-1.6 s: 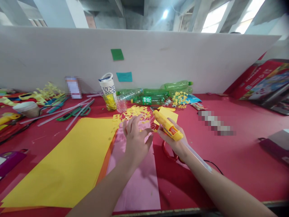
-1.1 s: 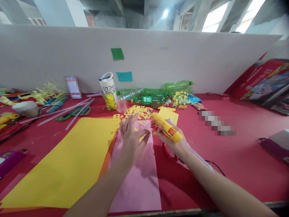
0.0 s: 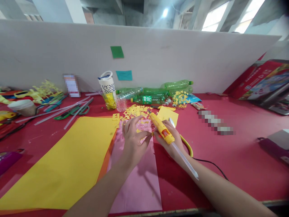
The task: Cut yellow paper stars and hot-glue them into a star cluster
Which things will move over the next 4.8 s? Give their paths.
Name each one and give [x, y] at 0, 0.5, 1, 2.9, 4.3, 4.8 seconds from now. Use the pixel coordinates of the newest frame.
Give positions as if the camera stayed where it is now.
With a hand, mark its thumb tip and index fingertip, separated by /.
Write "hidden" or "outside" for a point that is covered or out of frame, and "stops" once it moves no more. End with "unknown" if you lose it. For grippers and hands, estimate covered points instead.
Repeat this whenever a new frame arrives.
yellow hot glue gun: [162, 128] [162, 129] [165, 137] [179, 116] [180, 116] [179, 119]
small yellow paper star: hidden hidden hidden hidden [150, 148] [162, 142]
left hand: [150, 134]/[152, 136] [149, 133]/[150, 134] [147, 133]/[149, 132] [139, 147]/[142, 145] [141, 155]/[145, 156] [159, 142]/[159, 145]
right hand: [155, 132]/[159, 135] [156, 133]/[157, 134] [157, 138]/[158, 139] [172, 119]/[168, 119] [175, 119]/[170, 119] [171, 124]/[169, 128]

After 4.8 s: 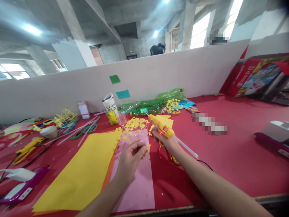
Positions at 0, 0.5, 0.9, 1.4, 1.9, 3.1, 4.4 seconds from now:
yellow hot glue gun: [161, 126] [161, 130] [151, 151] [157, 138] [155, 138] [152, 141] [155, 134]
small yellow paper star: [148, 146] [145, 140] [145, 142] [146, 144] [131, 133] [130, 133] [133, 134]
left hand: [146, 146]/[147, 149] [145, 142]/[148, 143] [144, 144]/[146, 151] [144, 146]/[147, 150] [130, 136]/[132, 140] [129, 134]/[132, 139] [131, 135]/[135, 139]
right hand: [154, 130]/[154, 134] [152, 136]/[154, 138] [148, 147]/[145, 148] [148, 143]/[150, 143] [148, 143]/[147, 143] [145, 144]/[151, 150] [149, 137]/[149, 142]

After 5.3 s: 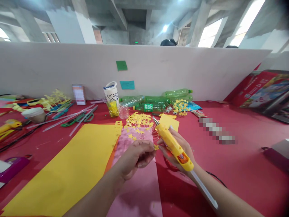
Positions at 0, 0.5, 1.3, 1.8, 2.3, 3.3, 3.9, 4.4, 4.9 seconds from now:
yellow hot glue gun: [174, 146] [174, 146] [168, 141] [162, 142] [160, 139] [161, 153] [176, 134] [171, 129] [167, 132]
small yellow paper star: [156, 147] [157, 148] [144, 142] [149, 143] [151, 142] hidden hidden hidden hidden
left hand: [154, 148]/[150, 156] [154, 149]/[151, 157] [147, 145]/[147, 141] [146, 143]/[150, 142] [148, 143]/[150, 143] [147, 143]/[149, 143] [138, 142]/[143, 138] [135, 131]/[128, 122] [137, 126]/[134, 123]
right hand: [160, 146]/[159, 145] [161, 146]/[160, 147] [159, 144]/[160, 145] [155, 148]/[158, 148] [154, 145]/[157, 145] [155, 153]/[159, 155] [166, 138]/[165, 134] [163, 135]/[164, 133] [161, 137]/[162, 138]

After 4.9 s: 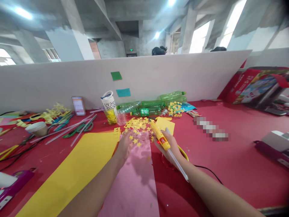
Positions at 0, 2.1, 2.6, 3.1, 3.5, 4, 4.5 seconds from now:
yellow hot glue gun: [159, 135] hidden [163, 126] [155, 128] [149, 130] [147, 131] [161, 122]

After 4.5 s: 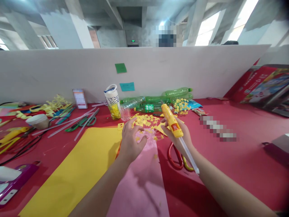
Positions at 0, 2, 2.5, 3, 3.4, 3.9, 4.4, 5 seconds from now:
yellow hot glue gun: [172, 121] [176, 136] [170, 151] [167, 163] [168, 158] [183, 140] [170, 148] [168, 149]
small yellow paper star: hidden [159, 152] [159, 151] [153, 147] [148, 144] [142, 140] [142, 137] [142, 137]
left hand: [144, 135]/[145, 131] [156, 154]/[158, 156] [157, 155]/[158, 155] [155, 152]/[154, 159] [159, 153]/[159, 159] [142, 142]/[141, 142] [141, 140]/[141, 138] [141, 140]/[142, 140]
right hand: [164, 127]/[167, 127] [169, 140]/[170, 141] [163, 155]/[166, 154] [162, 161]/[159, 156] [163, 158]/[164, 157] [170, 144]/[170, 141] [163, 154]/[161, 153] [161, 155]/[157, 151]

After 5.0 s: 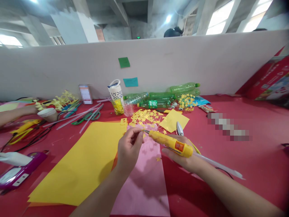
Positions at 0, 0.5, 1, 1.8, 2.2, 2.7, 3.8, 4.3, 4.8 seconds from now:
yellow hot glue gun: [171, 143] [171, 143] [171, 144] [173, 151] [179, 137] [162, 137] [161, 135] [161, 135] [182, 125]
small yellow paper star: [143, 131] [143, 131] [143, 131] [159, 146] [148, 135] [154, 138] [154, 138] [153, 138] hidden
left hand: [142, 134]/[143, 133] [142, 134]/[143, 134] [142, 134]/[143, 133] [156, 147]/[156, 152] [148, 138]/[149, 134] [150, 140]/[153, 137] [151, 140]/[154, 137] [150, 139]/[154, 138] [149, 137]/[151, 139]
right hand: [163, 149]/[159, 145] [163, 149]/[165, 152] [163, 147]/[167, 150] [165, 150]/[165, 148] [168, 141]/[169, 140] [158, 142]/[158, 143] [157, 141]/[160, 141] [157, 141]/[159, 141] [171, 127]/[172, 128]

